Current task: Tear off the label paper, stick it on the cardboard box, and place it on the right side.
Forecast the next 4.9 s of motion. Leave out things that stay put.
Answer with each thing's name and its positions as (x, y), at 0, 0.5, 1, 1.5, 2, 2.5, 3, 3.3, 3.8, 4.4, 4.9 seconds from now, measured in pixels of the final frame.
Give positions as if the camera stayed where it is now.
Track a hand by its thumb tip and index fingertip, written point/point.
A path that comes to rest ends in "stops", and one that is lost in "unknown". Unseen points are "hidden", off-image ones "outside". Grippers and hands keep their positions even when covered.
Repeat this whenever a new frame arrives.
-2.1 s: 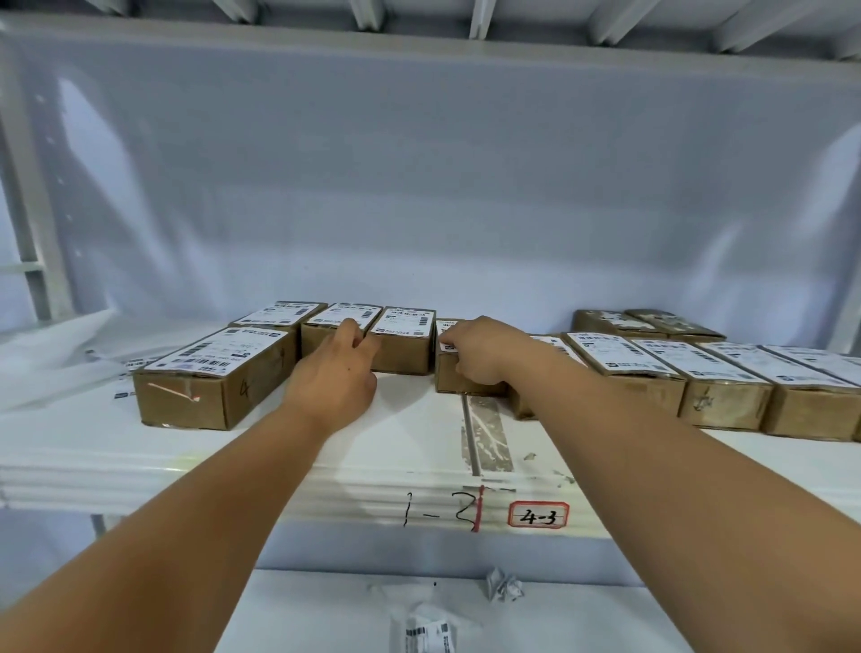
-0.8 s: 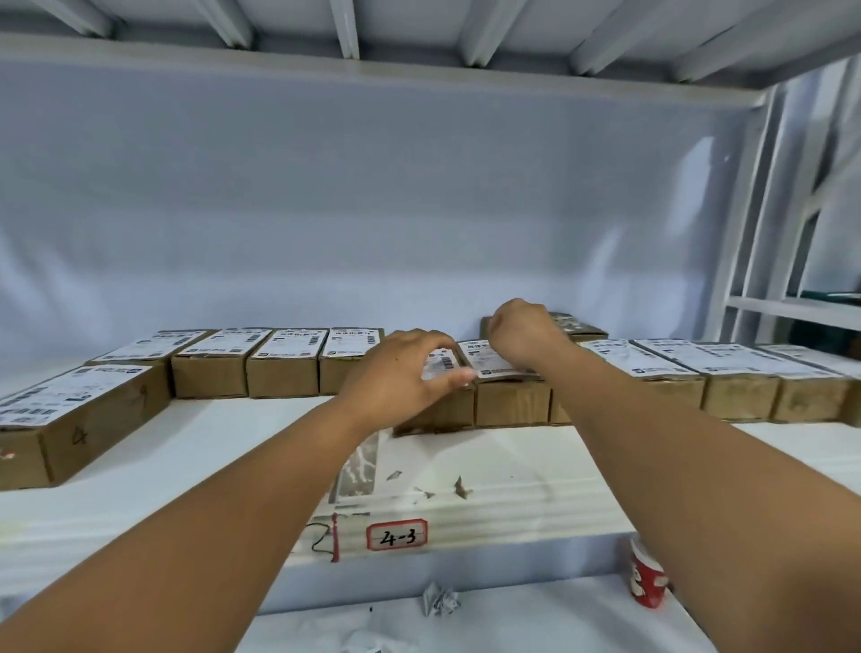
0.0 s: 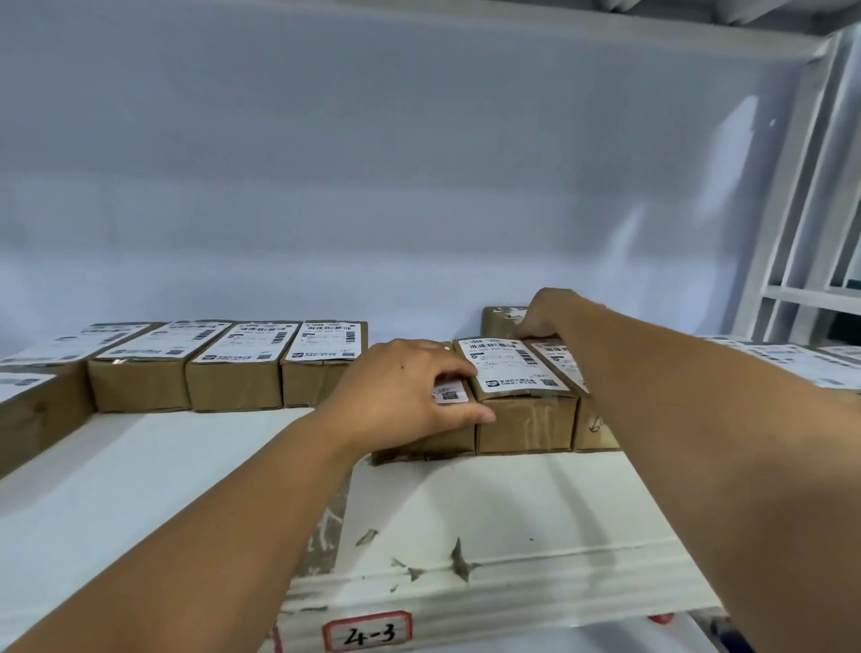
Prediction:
cardboard box with white shipping label: (433, 408) (420, 373) (408, 354) (404, 357) (419, 355) stops
cardboard box marked 2-3: (510, 322) (503, 323) (499, 286) (451, 266) (215, 287) outside outside outside hidden hidden hidden
left hand: (498, 413)/(483, 367) (458, 405)/(475, 348) (399, 377)/(456, 338) (396, 383)/(419, 348) (217, 276)/(254, 266) outside outside outside outside outside outside
right hand: (502, 344)/(534, 335) (490, 324)/(527, 324) (487, 286)/(528, 261) (435, 275)/(485, 240) (233, 280)/(322, 264) outside/(64, 407) outside/(45, 410) outside/(22, 391) outside outside outside

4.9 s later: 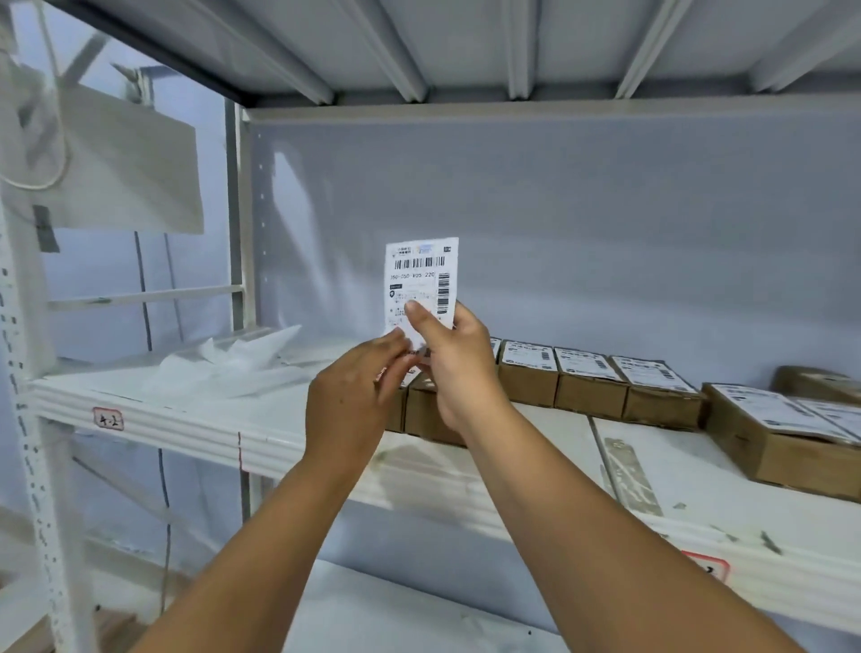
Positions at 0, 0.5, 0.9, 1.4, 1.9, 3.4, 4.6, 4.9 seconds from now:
white printed shipping label: (420, 291) (443, 335) (462, 362) (471, 375) (474, 376) (484, 312) (429, 324) (442, 341)
white label backing sheet: hidden hidden hidden hidden hidden (369, 327) (258, 346) (258, 346)
left hand: (408, 346)/(407, 338) (405, 306)/(416, 294) (413, 299)/(428, 298) (414, 310)/(426, 314) (423, 323)/(440, 330) (323, 354)/(327, 341) (283, 369)/(299, 348) (293, 353)/(311, 347)
right hand: (408, 304)/(406, 294) (442, 349)/(444, 329) (458, 328)/(457, 312) (468, 342)/(464, 326) (474, 342)/(469, 330) (562, 324)/(565, 303) (443, 342)/(438, 340) (463, 348)/(451, 341)

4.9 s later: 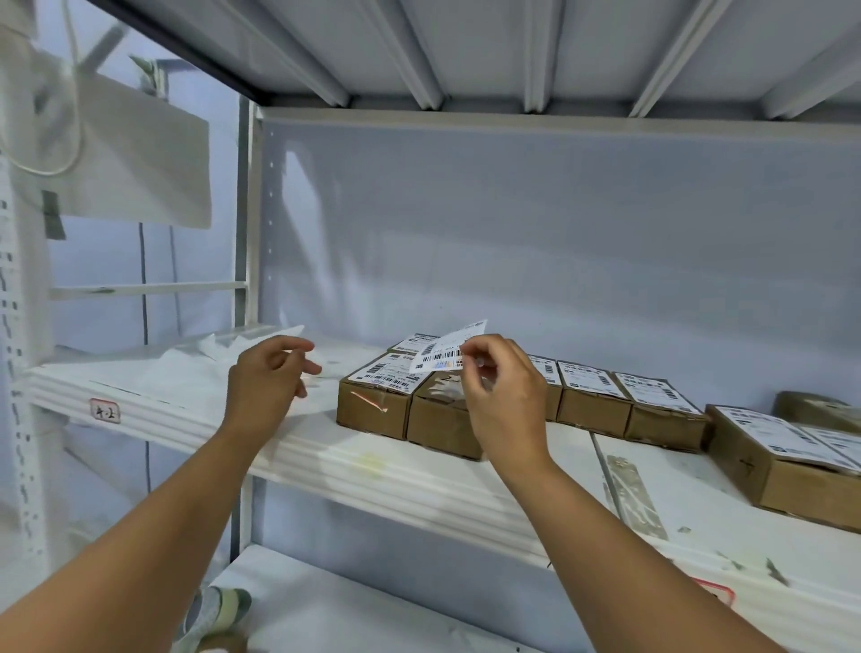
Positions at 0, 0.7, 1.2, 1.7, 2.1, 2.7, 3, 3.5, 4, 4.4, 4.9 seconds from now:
white printed shipping label: (448, 349) (478, 324) (469, 359) (466, 374) stops
left hand: (296, 353)/(314, 348) (453, 331)/(460, 323) (450, 353)/(450, 356) (460, 375)/(453, 372) (455, 376)/(449, 370) (449, 375)/(450, 368) (446, 374)/(448, 367) (445, 375)/(448, 368) (464, 386)/(449, 364) (465, 383)/(447, 344) (460, 405)/(447, 407)
right hand: (469, 357)/(458, 350) (509, 323)/(521, 324) (497, 358)/(494, 344) (483, 374)/(484, 377) (482, 375)/(482, 378) (479, 376)/(480, 380) stops

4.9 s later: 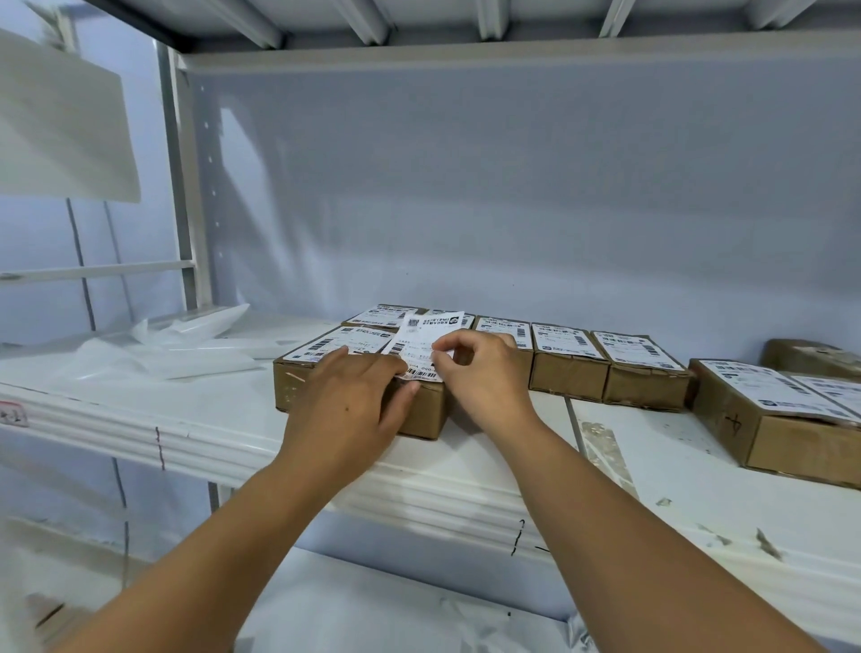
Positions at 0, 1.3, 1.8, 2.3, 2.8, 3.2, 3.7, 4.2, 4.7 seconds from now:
cardboard box marked 2-3: (420, 385) (421, 386) (423, 380) (427, 378) (403, 379) stops
cardboard box with white shipping label: (772, 417) (772, 417) (772, 417) (772, 417) (771, 415) (746, 398) (709, 371) (728, 379) (728, 379)
cardboard box with white shipping label: (837, 400) (837, 400) (837, 400) (837, 400) (837, 400) (837, 400) (837, 400) outside outside
white printed shipping label: (424, 343) (423, 362) (423, 357) (428, 355) (406, 355) stops
left hand: (409, 380)/(399, 382) (390, 384)/(398, 376) (392, 386)/(396, 377) (413, 384)/(424, 361) (657, 394)/(673, 366) (647, 397)/(644, 347) (637, 400)/(643, 358) (649, 397)/(667, 350) (646, 401)/(659, 368)
right hand: (437, 348)/(430, 345) (393, 348)/(394, 340) (409, 412)/(418, 347) (500, 384)/(510, 363) (739, 413)/(712, 359) (766, 427)/(743, 388) (745, 392)/(710, 368) (795, 402)/(776, 367) (851, 449)/(832, 424)

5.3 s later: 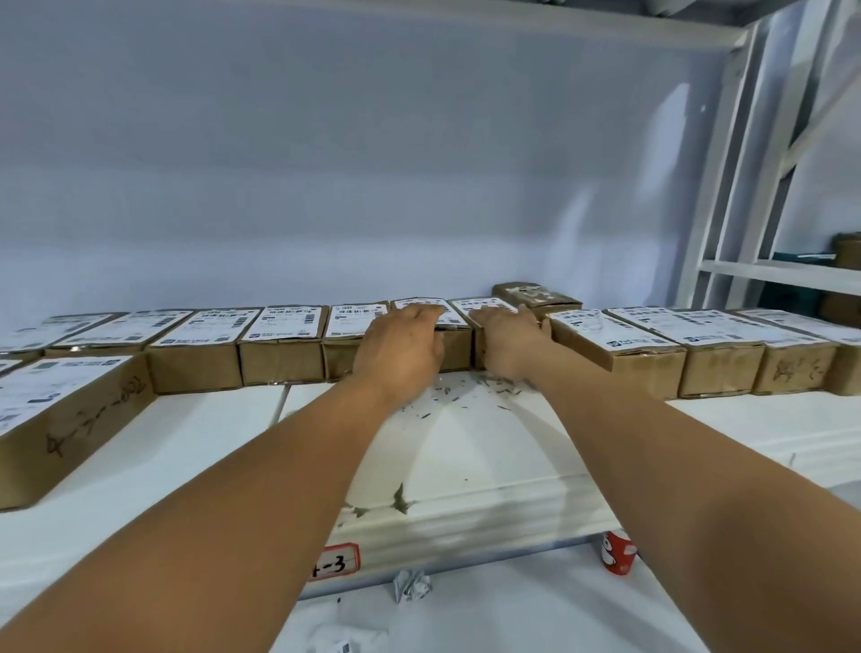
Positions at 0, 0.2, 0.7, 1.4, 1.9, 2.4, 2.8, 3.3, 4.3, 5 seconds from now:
cardboard box with torn label residue: (535, 299) (535, 299) (569, 303) (527, 299) (485, 229) (308, 293) (235, 405) (249, 403) stops
left hand: (437, 331)/(438, 299) (434, 351)/(445, 308) (431, 344)/(439, 304) (426, 331)/(427, 306) (404, 301)/(404, 274) (246, 308)/(238, 267) (161, 457)/(150, 393) outside outside outside
right hand: (500, 352)/(473, 312) (482, 360)/(467, 309) (505, 294)/(500, 273) (522, 307)/(549, 281) (469, 247)/(518, 215) (257, 310)/(291, 263) (184, 433)/(207, 385) outside outside outside

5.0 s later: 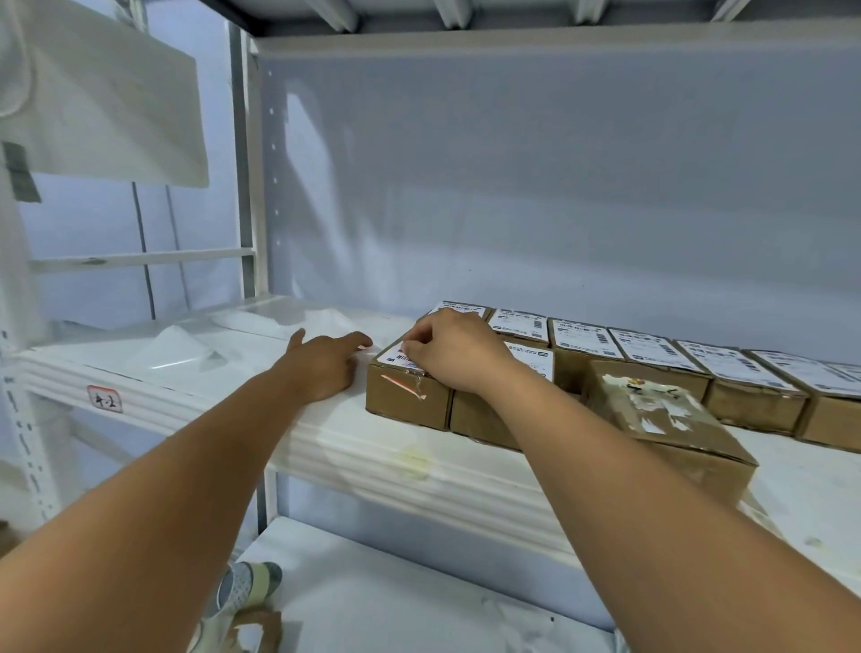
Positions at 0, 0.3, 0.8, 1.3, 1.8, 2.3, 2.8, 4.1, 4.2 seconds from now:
white printed shipping label: hidden (351, 360) (351, 360) (361, 374) (355, 394) (345, 398) (342, 379) (561, 242) (589, 243)
left hand: (350, 361)/(368, 345) (316, 336)/(337, 317) (334, 332)/(345, 319) (357, 367)/(352, 379) (370, 400)/(374, 406) (330, 452)/(362, 414) (322, 362)/(333, 368) (488, 263)/(485, 260) (503, 253)/(517, 269)
right hand: (406, 340)/(401, 345) (406, 339)/(401, 345) (407, 340)/(403, 347) (407, 338)/(403, 346) (407, 339)/(404, 346) (406, 340)/(403, 348) (410, 340)/(405, 348) (600, 291)/(583, 247) (629, 291)/(612, 248)

